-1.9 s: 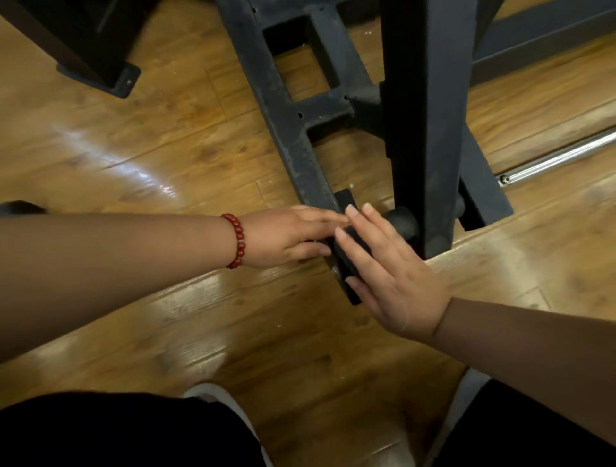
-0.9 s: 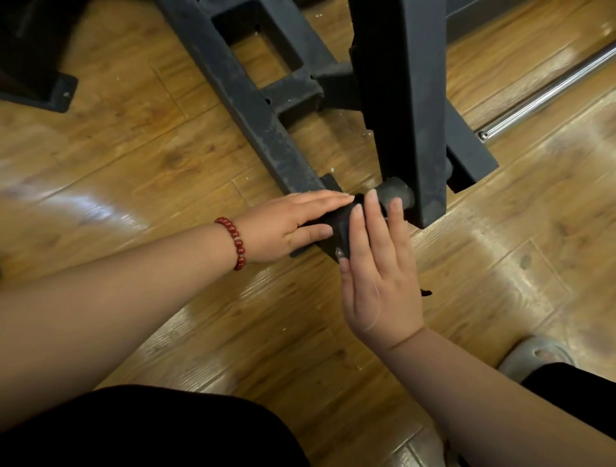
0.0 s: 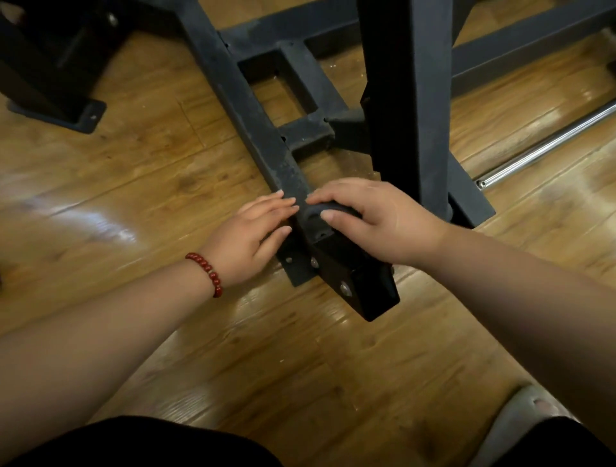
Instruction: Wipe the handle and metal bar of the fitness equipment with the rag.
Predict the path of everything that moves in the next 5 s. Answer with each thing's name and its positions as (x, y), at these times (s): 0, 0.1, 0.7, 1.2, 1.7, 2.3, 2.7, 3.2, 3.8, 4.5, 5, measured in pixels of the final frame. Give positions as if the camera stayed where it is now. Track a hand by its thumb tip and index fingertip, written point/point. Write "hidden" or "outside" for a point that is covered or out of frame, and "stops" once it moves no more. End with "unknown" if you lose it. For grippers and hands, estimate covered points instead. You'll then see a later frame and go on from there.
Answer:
dark gray and purple rag: (322, 215) (314, 195) (326, 205) (338, 213) (337, 204) (316, 176) (305, 164) (308, 165) (308, 160) (277, 110) (261, 82)
left hand: (288, 227)/(295, 208) (278, 219)/(283, 200) (307, 209)/(313, 187) (328, 208)/(333, 191) (324, 226)/(345, 205) (312, 203)/(328, 183) (296, 180)/(312, 153) (294, 186)/(310, 157) (294, 166)/(308, 138) (276, 133)/(271, 94) (255, 101)/(252, 67)
right hand: (321, 209)/(307, 196) (301, 199)/(292, 187) (336, 200)/(322, 179) (365, 197)/(351, 193) (356, 212)/(346, 199) (338, 221)/(339, 199) (330, 218)/(334, 190) (335, 219)/(335, 214) (318, 220)/(328, 209) outside (363, 10)/outside

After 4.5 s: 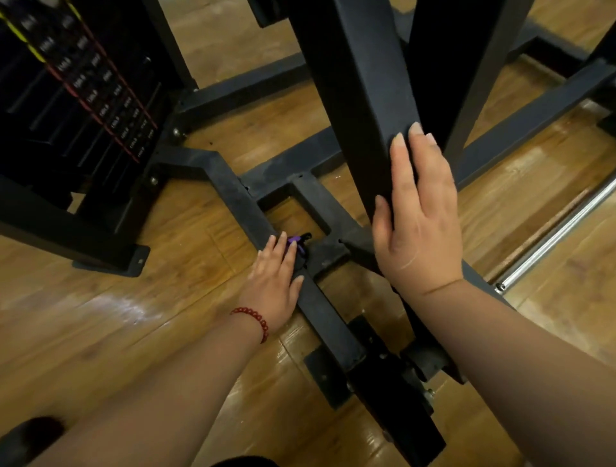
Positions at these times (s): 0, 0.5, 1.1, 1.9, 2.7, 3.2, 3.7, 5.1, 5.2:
dark gray and purple rag: (296, 248) (279, 223) (271, 216) (263, 216) (232, 176) (234, 170) (232, 169) (271, 173) (271, 166)
left hand: (298, 269)/(290, 235) (277, 241)/(271, 211) (265, 229)/(263, 203) (255, 229)/(257, 203) (232, 191)/(223, 169) (230, 182)/(225, 162) (227, 180)/(223, 160) (265, 186)/(271, 164) (269, 182)/(273, 159)
right hand: (385, 190)/(405, 138) (364, 209)/(349, 167) (288, 267)/(299, 231) (290, 268)/(309, 247) (285, 264)/(305, 246) (256, 243)/(272, 210) (256, 245)/(273, 218) (258, 245)/(274, 215) (258, 244)/(274, 214)

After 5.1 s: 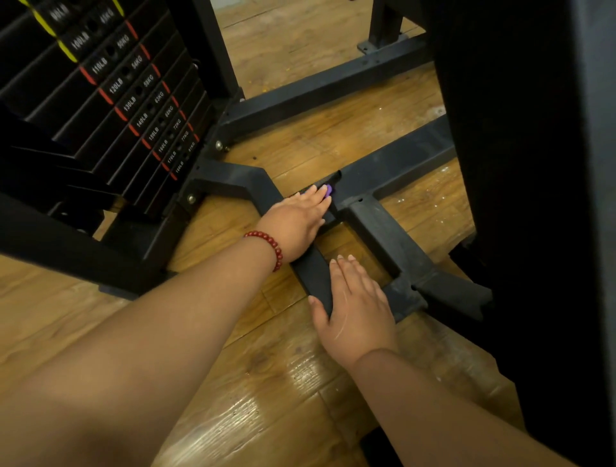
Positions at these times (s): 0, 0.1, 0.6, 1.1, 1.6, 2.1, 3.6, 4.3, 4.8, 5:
dark gray and purple rag: (327, 195) (328, 187) (329, 187) (363, 184) (411, 239) (426, 250) (368, 289) (361, 300) (380, 305) (356, 296)
left hand: (319, 212)/(327, 184) (324, 207)/(330, 179) (323, 209)/(326, 182) (361, 206)/(362, 178) (406, 246)/(421, 223) (409, 264)/(432, 245) (355, 297)/(371, 276) (336, 281)/(341, 248) stops
right hand: (310, 289)/(331, 249) (311, 287)/(331, 247) (312, 296)/(337, 258) (352, 331)/(394, 273) (353, 330)/(397, 276) (349, 318)/(408, 275) (363, 314)/(369, 269) (352, 323)/(365, 308) (388, 310)/(379, 258) (383, 371)/(359, 315)

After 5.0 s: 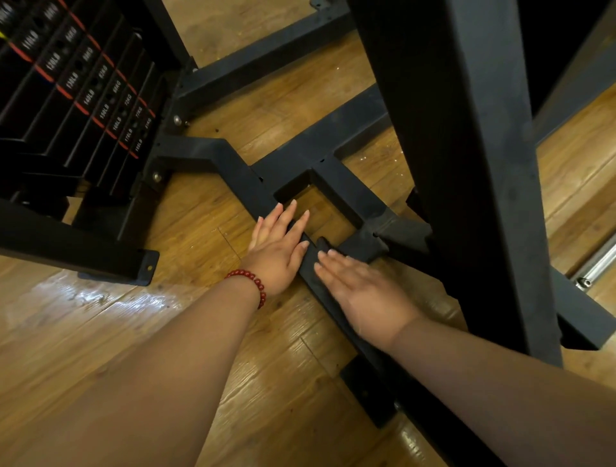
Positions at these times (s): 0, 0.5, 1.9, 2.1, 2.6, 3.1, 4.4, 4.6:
dark gray and purple rag: (324, 248) (356, 240) (357, 319) (353, 306) (374, 311) (580, 316) hidden hidden
left hand: (303, 237)/(305, 206) (304, 236)/(306, 207) (323, 276)/(317, 239) (343, 301)/(337, 264) (363, 304)/(359, 279) unknown
right hand: (353, 310)/(328, 265) (356, 268)/(359, 217) (393, 350)/(341, 321) (378, 339)/(333, 306) (422, 352)/(365, 312) outside unknown

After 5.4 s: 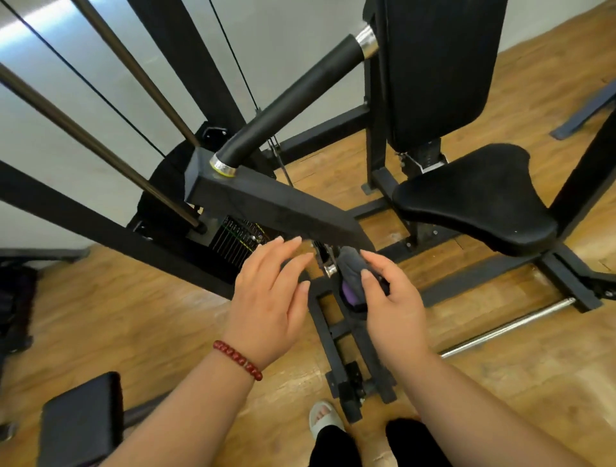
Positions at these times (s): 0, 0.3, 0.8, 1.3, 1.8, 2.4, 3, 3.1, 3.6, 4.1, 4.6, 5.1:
dark gray and purple rag: (353, 276) (312, 215) (253, 175) (293, 188) (291, 187) (260, 122) (247, 132) (246, 123) (281, 91) (308, 50) (344, 91) (296, 66)
left hand: (304, 279)/(307, 254) (277, 243)/(271, 215) (224, 190)/(210, 160) (219, 175)/(213, 151) (218, 175)/(213, 152) (194, 130)/(206, 120) (188, 135)/(211, 133) (190, 135)/(213, 133) (195, 136)/(219, 134) (206, 131)/(220, 126) (232, 114)/(243, 105) (230, 117)/(243, 115)
right hand: (365, 269)/(356, 250) (324, 206)/(312, 186) (254, 185)/(246, 170) (290, 187)/(285, 175) (290, 190)/(285, 176) (267, 110)/(260, 87) (231, 144)/(246, 110) (237, 131)/(251, 106) (304, 117)/(279, 71) (323, 97)/(307, 50) (280, 105)/(270, 76) (294, 81)/(286, 64)

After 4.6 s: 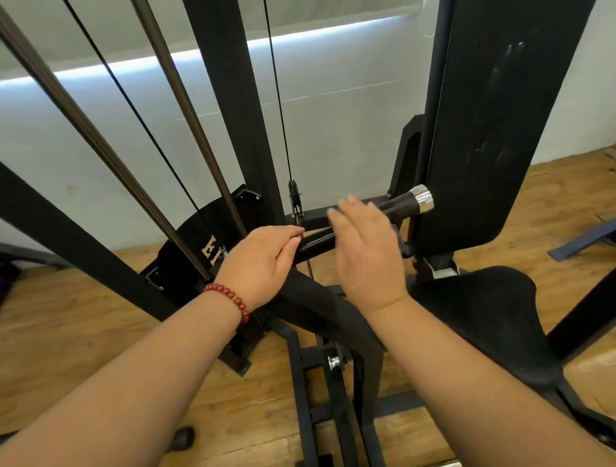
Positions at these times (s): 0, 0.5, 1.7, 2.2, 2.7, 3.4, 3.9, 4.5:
dark gray and purple rag: (400, 241) (362, 208) (359, 248) (307, 261) (258, 273) (270, 308) (302, 298) (325, 288)
left hand: (296, 234)/(304, 222) (293, 235)/(301, 228) (262, 249)/(275, 228) (250, 248)/(270, 230) (240, 262)/(250, 236) (251, 266)/(254, 230) (263, 271)/(265, 238) (284, 261)/(285, 240)
right hand: (340, 236)/(337, 210) (358, 222)/(352, 203) (305, 244)/(302, 220) (267, 268)/(261, 248) (267, 283)/(255, 267) (273, 304)/(265, 282) (299, 296)/(293, 277) (319, 282)/(313, 270)

